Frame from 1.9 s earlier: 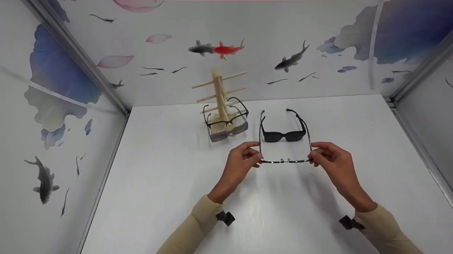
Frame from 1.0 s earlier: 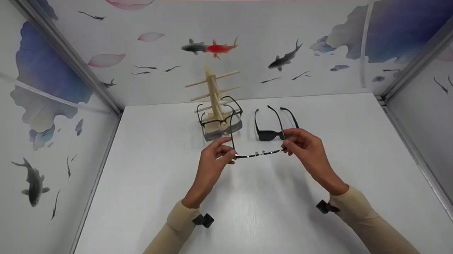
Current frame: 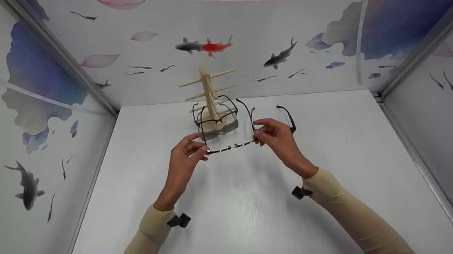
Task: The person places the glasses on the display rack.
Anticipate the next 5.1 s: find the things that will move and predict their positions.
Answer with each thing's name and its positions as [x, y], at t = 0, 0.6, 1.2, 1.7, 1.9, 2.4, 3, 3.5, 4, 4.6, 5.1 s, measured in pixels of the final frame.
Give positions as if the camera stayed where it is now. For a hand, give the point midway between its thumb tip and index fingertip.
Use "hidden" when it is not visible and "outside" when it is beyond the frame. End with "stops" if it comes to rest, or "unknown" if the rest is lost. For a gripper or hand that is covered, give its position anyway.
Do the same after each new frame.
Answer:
thin black-framed clear glasses: [232, 147] [223, 135] [219, 124] [217, 118] [217, 116] [216, 110] stops
left hand: [209, 141] [201, 130] [196, 120] [195, 115] [194, 112] [193, 108] [194, 107] [195, 108] [194, 108] [195, 123] [214, 130]
right hand: [256, 130] [248, 119] [242, 108] [239, 101] [238, 100] [237, 96] [237, 96] [237, 97] [240, 97] [259, 106] [272, 114]

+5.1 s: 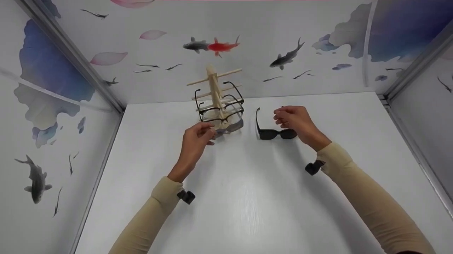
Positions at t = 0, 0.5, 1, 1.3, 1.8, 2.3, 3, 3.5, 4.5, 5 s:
left hand: [219, 129] [239, 136] [252, 138] [254, 137] [256, 137] [259, 134] [261, 129] stops
right hand: [278, 114] [293, 122] [309, 129] [308, 132] [306, 131] [307, 129] [302, 127] [301, 127] [304, 127] [304, 131]

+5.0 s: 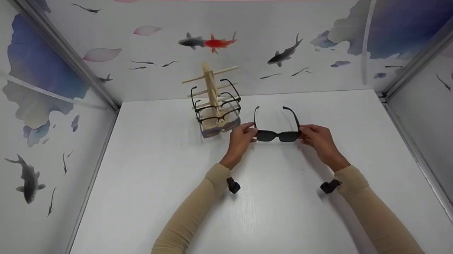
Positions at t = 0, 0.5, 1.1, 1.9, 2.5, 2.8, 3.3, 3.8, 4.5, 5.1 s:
black sunglasses: [277, 135] [278, 136] [278, 133] [278, 128] [277, 121] [276, 115] [271, 107] [265, 100] [240, 93] [227, 93]
left hand: [259, 127] [258, 126] [257, 123] [255, 117] [252, 110] [249, 105] [243, 97] [233, 90] [209, 86] [196, 88]
right hand: [302, 129] [303, 129] [304, 125] [306, 120] [305, 113] [305, 107] [302, 97] [295, 88] [270, 79] [255, 76]

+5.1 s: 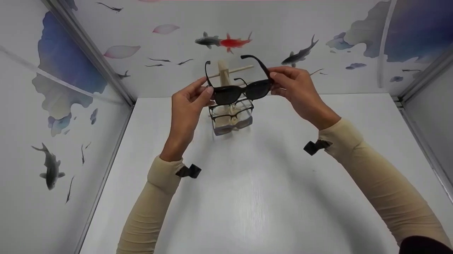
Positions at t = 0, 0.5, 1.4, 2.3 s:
black sunglasses: [243, 90] [236, 90] [233, 88] [232, 88]
right hand: [270, 75] [263, 76] [258, 74] [257, 74]

